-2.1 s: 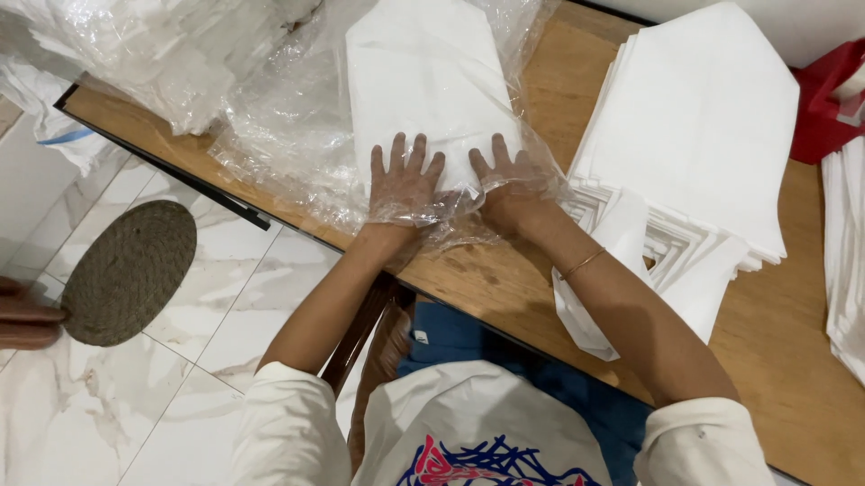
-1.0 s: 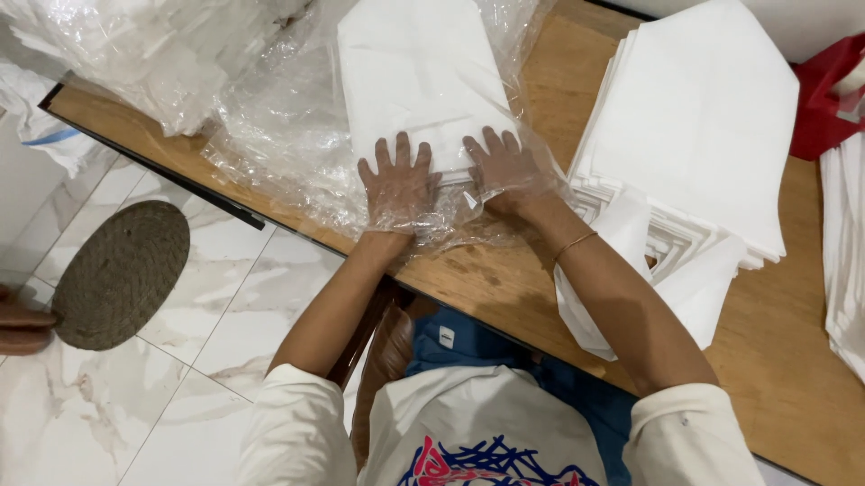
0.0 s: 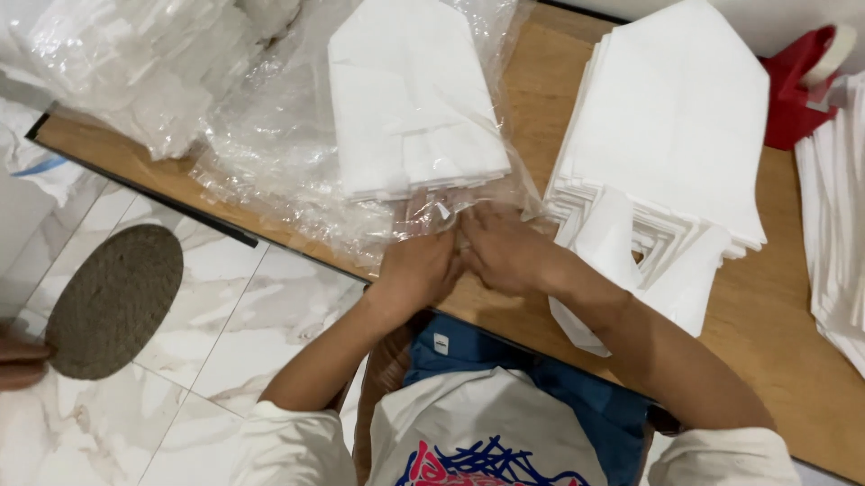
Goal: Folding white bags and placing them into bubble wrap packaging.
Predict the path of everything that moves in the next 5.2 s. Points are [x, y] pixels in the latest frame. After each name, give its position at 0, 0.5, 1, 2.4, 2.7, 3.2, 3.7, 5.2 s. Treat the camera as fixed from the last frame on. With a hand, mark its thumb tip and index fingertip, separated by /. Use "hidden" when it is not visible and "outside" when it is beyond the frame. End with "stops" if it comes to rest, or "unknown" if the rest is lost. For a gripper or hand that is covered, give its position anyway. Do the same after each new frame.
white fabric bag: [669, 115] [669, 115] [676, 138] [739, 170] [752, 164] [740, 167] [834, 138] [699, 157]
left hand: [467, 255]/[454, 206] [670, 207]/[675, 157] [642, 193]/[639, 173] [693, 114]/[760, 102] [731, 140]/[766, 101] [691, 115]/[731, 101] [787, 198]/[824, 116] [689, 188]/[799, 159]
right hand: [464, 251]/[464, 227] [748, 199]/[758, 173] [734, 229]/[742, 207] outside outside outside outside outside

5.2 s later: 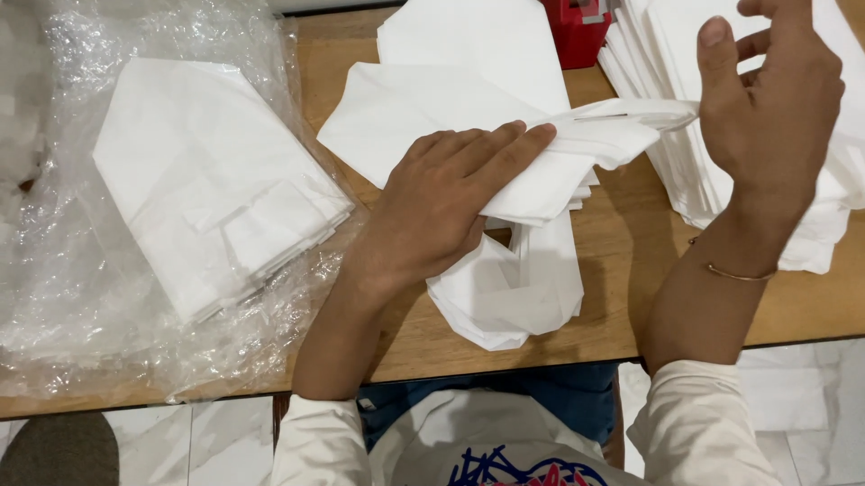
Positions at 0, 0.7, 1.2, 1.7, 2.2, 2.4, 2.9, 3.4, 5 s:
white fabric bag: [493, 135] [512, 142] [520, 132] [507, 157] [541, 156] [576, 139] [534, 125] [519, 141] [492, 208]
left hand: [472, 192]/[543, 132] [485, 220]/[566, 183] [533, 188]/[531, 112] [534, 170]/[528, 133] [526, 173]/[500, 117] [495, 161]/[462, 118] [483, 128]/[446, 137] [498, 133]/[458, 144] unknown
right hand: [708, 20]/[736, 18] [645, 78]/[656, 24] [628, 135]/[640, 74] [588, 229]/[566, 148] [650, 144]/[661, 133] [726, 137]/[768, 116] [638, 126]/[697, 69] [568, 139]/[610, 130] [520, 200]/[561, 174]

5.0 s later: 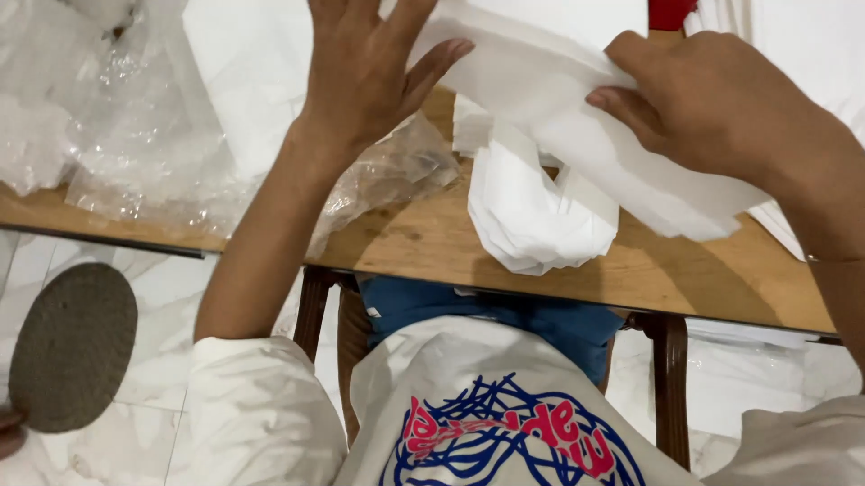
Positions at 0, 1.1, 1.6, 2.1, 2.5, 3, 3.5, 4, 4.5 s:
white fabric bag: [568, 108] [531, 337] [396, 267] [311, 150] [312, 134] [300, 111] [290, 91] [291, 75] [296, 66]
clear plastic packaging bag: [273, 94] [339, 123] [329, 112] [315, 98] stops
right hand: [599, 101]/[643, 84] [590, 355]/[563, 289] [367, 186]/[338, 156] [349, 124]/[371, 75] [357, 150]/[367, 103] [377, 204]/[366, 152] [360, 154]/[343, 113] [346, 121]/[345, 89] [381, 214]/[358, 172]

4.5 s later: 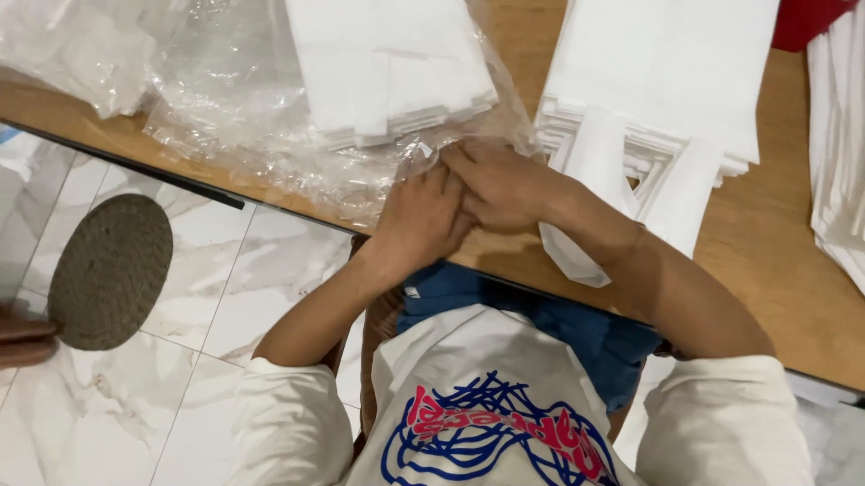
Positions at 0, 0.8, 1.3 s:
left hand: [473, 218]/[465, 178] [633, 138]/[630, 90] [582, 120]/[611, 103]
right hand: [458, 201]/[440, 153] [743, 134]/[738, 111] [726, 150]/[742, 114]

